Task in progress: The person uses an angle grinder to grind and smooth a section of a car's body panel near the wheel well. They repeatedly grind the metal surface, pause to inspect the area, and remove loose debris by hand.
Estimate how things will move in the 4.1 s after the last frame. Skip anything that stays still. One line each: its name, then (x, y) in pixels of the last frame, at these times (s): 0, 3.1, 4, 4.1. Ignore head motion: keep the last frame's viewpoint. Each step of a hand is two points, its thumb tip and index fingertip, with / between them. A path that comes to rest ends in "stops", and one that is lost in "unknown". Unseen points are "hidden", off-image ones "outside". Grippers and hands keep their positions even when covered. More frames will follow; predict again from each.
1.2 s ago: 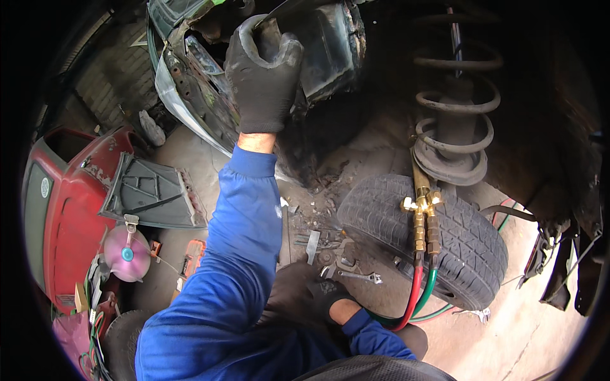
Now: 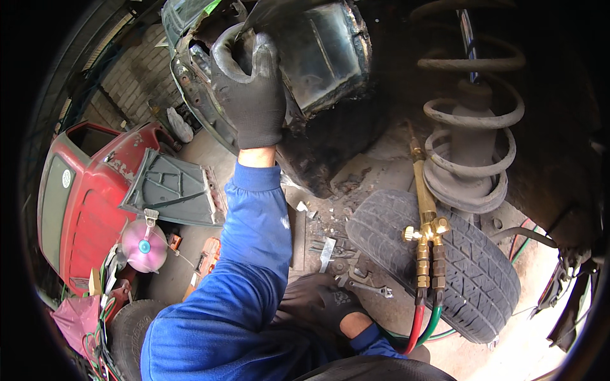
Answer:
dark sheet-metal body panel: (282, 86) (273, 124) (258, 132) (260, 131)
left hand: (268, 40)/(244, 30) (258, 60)/(265, 23) (246, 71)/(265, 71) (248, 70)/(267, 71)
right hand: (308, 303)/(319, 289) outside outside outside

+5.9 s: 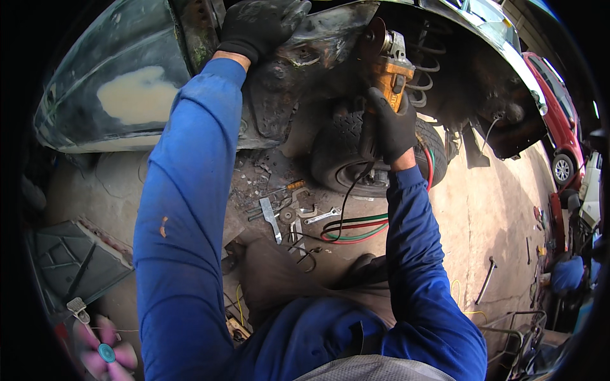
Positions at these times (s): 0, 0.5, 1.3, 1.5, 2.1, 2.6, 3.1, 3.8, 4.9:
left hand: (300, 14)/(295, 8) (302, 13)/(295, 10) (304, 14)/(298, 8) (304, 12)/(296, 8) (306, 9)/(291, 12) stops
right hand: (370, 93)/(377, 89) (371, 91)/(379, 89) (371, 90)/(377, 88) (373, 88)/(378, 86) (371, 90)/(376, 88) (371, 88)/(377, 86) (375, 89)/(378, 86) (376, 85)/(379, 84) (379, 82)/(381, 83)

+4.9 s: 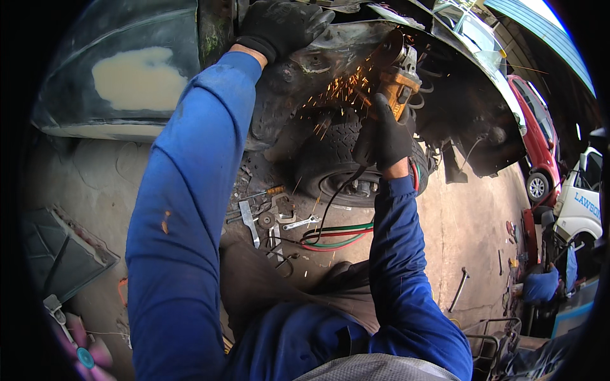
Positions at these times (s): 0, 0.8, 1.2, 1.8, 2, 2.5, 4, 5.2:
left hand: (328, 18)/(310, 22) (328, 18)/(307, 23) (328, 18)/(308, 24) (327, 19)/(307, 25) (328, 18)/(307, 24) (328, 18)/(308, 23) (318, 21)/(308, 10) (297, 16)/(292, 10)
right hand: (380, 98)/(380, 98) (379, 96)/(380, 96) (379, 95)/(381, 95) (380, 94)/(383, 93) (381, 93)/(384, 92) (381, 92)/(385, 91) (375, 104)/(377, 102) (391, 90)/(386, 79)

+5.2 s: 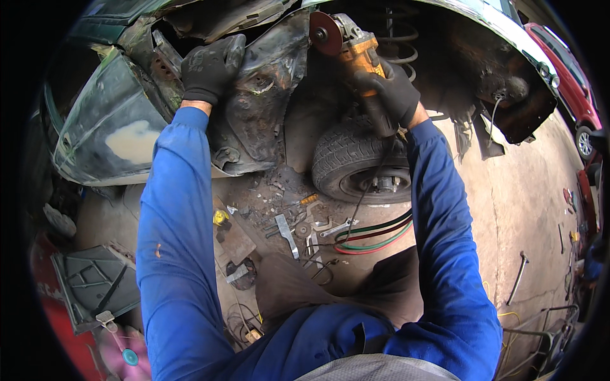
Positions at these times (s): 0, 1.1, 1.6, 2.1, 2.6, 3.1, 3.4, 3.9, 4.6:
orange angle grinder: (363, 67) (351, 96) (348, 92) (349, 99) (350, 96) (351, 89) (355, 81) stops
left hand: (238, 45)/(237, 40) (246, 43)/(242, 36) (253, 41)/(247, 45) (253, 39)/(244, 44) stops
right hand: (357, 75)/(357, 65) (337, 108)/(347, 102) (330, 102)/(342, 98) (330, 109)/(343, 106) (331, 106)/(343, 104) (332, 99)/(344, 97) (335, 89)/(346, 89) stops

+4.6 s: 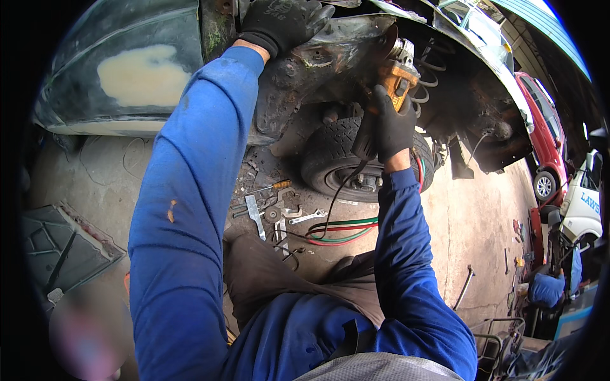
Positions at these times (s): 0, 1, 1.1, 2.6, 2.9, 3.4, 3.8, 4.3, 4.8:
orange angle grinder: (396, 86) (398, 89) (399, 88) (357, 170) (341, 183) (329, 195) (336, 192) (353, 177) (405, 108)
dark sheet-metal body panel: (300, 73) (300, 77) (300, 76) (292, 74) (285, 75) (277, 63) (269, 61) (279, 64) (290, 73)
left hand: (328, 12)/(308, 17) (329, 14)/(307, 20) (328, 15)/(306, 21) (312, 18)/(305, 8) (299, 14)/(289, 9) (271, 19)/(266, 5) (268, 16)/(252, 4) (275, 21)/(262, 3) (306, 23)/(293, 11)
right hand: (379, 89)/(381, 90) (381, 91)/(383, 93) (380, 92)/(384, 93) (354, 170)/(351, 166) (337, 190)/(330, 186) (330, 207)/(321, 198) (339, 204)/(329, 197) (355, 187)/(343, 180) (407, 111)/(393, 109)

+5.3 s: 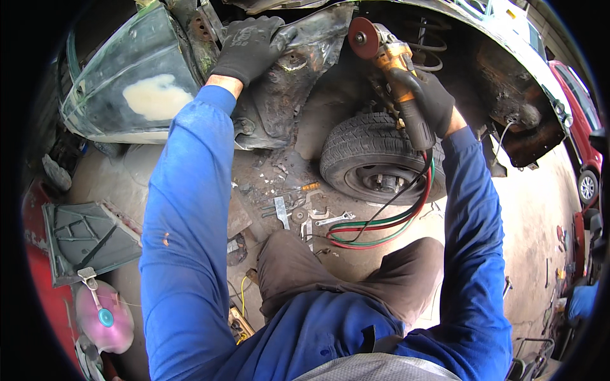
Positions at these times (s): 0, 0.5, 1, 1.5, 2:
orange angle grinder: (400, 74) (403, 67) (442, 129) (519, 251) (467, 278)
dark sheet-metal body panel: (284, 78) (286, 78) (284, 82) (273, 75) (263, 70)
right hand: (394, 74)/(394, 78) (396, 71)/(397, 65) (472, 120)/(433, 134) (531, 258)/(526, 246) (473, 274)/(466, 273)

